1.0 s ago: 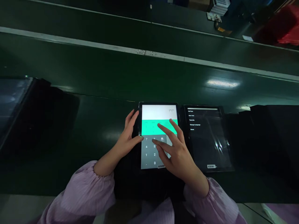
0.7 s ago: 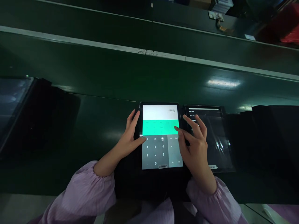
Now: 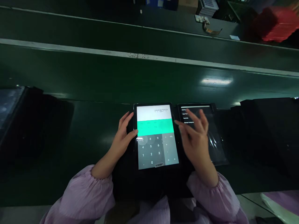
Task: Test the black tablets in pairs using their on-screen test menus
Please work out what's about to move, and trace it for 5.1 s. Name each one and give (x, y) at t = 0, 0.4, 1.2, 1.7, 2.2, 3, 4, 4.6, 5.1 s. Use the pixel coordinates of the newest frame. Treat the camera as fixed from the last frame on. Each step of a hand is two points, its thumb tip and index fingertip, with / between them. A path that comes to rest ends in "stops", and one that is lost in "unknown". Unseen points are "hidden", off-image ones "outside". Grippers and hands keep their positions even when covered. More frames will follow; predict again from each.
black tray holding two tablets: (13, 118) (13, 118) (13, 118) (13, 118) (13, 118) (13, 118) (13, 118) outside outside
left hand: (136, 127)/(134, 113) (132, 120)/(133, 109) unknown
right hand: (181, 126)/(173, 122) (201, 122)/(194, 118) (222, 136)/(213, 131) (196, 146)/(188, 146) (197, 129)/(192, 122) (201, 128)/(192, 126) (220, 131)/(216, 130) unknown

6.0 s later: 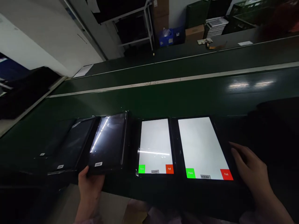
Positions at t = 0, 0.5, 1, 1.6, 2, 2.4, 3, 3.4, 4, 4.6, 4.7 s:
black tray holding two tablets: (91, 144) (157, 145) (178, 152) (178, 151) (178, 152) (178, 152) (177, 150) stops
left hand: (92, 161)/(90, 154) (154, 169)/(156, 161) (180, 155)/(184, 154) (171, 117)/(170, 115) (125, 133)/(130, 132) (130, 149)/(127, 139) (142, 165)/(126, 140) (145, 159)/(128, 138) (139, 146)/(125, 135) (137, 144)/(126, 135) (139, 149)/(127, 136)
right hand: (229, 148)/(226, 146) (238, 148)/(228, 143) (231, 140)/(225, 129) (221, 127)/(218, 120) (248, 161)/(231, 155) (247, 166)/(229, 155) (230, 185)/(213, 179) (231, 170)/(220, 154) (236, 183)/(221, 180) (220, 180)/(209, 180) (217, 179)/(206, 179)

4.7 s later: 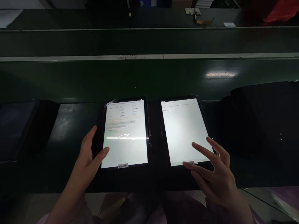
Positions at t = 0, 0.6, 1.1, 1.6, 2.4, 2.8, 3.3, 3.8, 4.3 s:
left hand: (108, 141)/(92, 125) (112, 158)/(94, 130) (116, 160)/(97, 130) (114, 160)/(97, 131) (122, 150)/(96, 126) (114, 150)/(91, 126) (108, 155)/(89, 129) (107, 156)/(89, 128) (106, 153)/(87, 127)
right hand: (193, 165)/(183, 165) (199, 166)/(187, 165) (205, 158)/(194, 151) (205, 163)/(192, 163) (210, 155)/(198, 146) (199, 159)/(187, 158) (195, 159)/(185, 160) (191, 169)/(180, 170) (192, 161)/(182, 158)

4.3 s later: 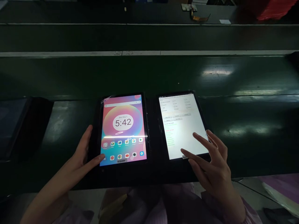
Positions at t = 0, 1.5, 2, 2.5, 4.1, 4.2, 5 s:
left hand: (105, 149)/(84, 124) (105, 151)/(85, 124) (96, 136)/(88, 122) (90, 120)/(96, 119) (90, 122)/(97, 119) (89, 122)/(97, 117) (89, 112)/(100, 105)
right hand: (190, 154)/(181, 151) (192, 150)/(183, 149) (205, 127)/(194, 122) (198, 116)/(190, 116) (198, 118)/(189, 116) (200, 117)/(192, 115) (137, 123)/(132, 116)

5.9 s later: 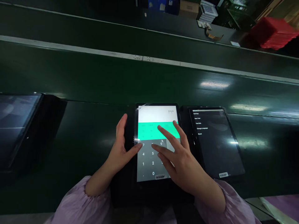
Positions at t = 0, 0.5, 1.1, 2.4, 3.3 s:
left hand: (142, 139)/(126, 112) (138, 138)/(127, 114) (129, 129)/(126, 114) (132, 115)/(134, 103) (137, 108)/(137, 100)
right hand: (162, 151)/(151, 146) (176, 138)/(166, 130) (209, 129)/(199, 123) (216, 148)/(202, 140) (210, 125)/(203, 118)

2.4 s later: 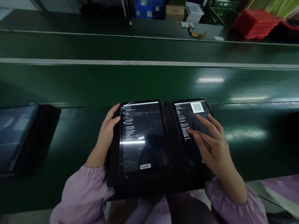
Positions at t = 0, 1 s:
left hand: (118, 114)/(121, 103) (123, 107)/(123, 100)
right hand: (194, 134)/(183, 130) (191, 115)/(185, 109)

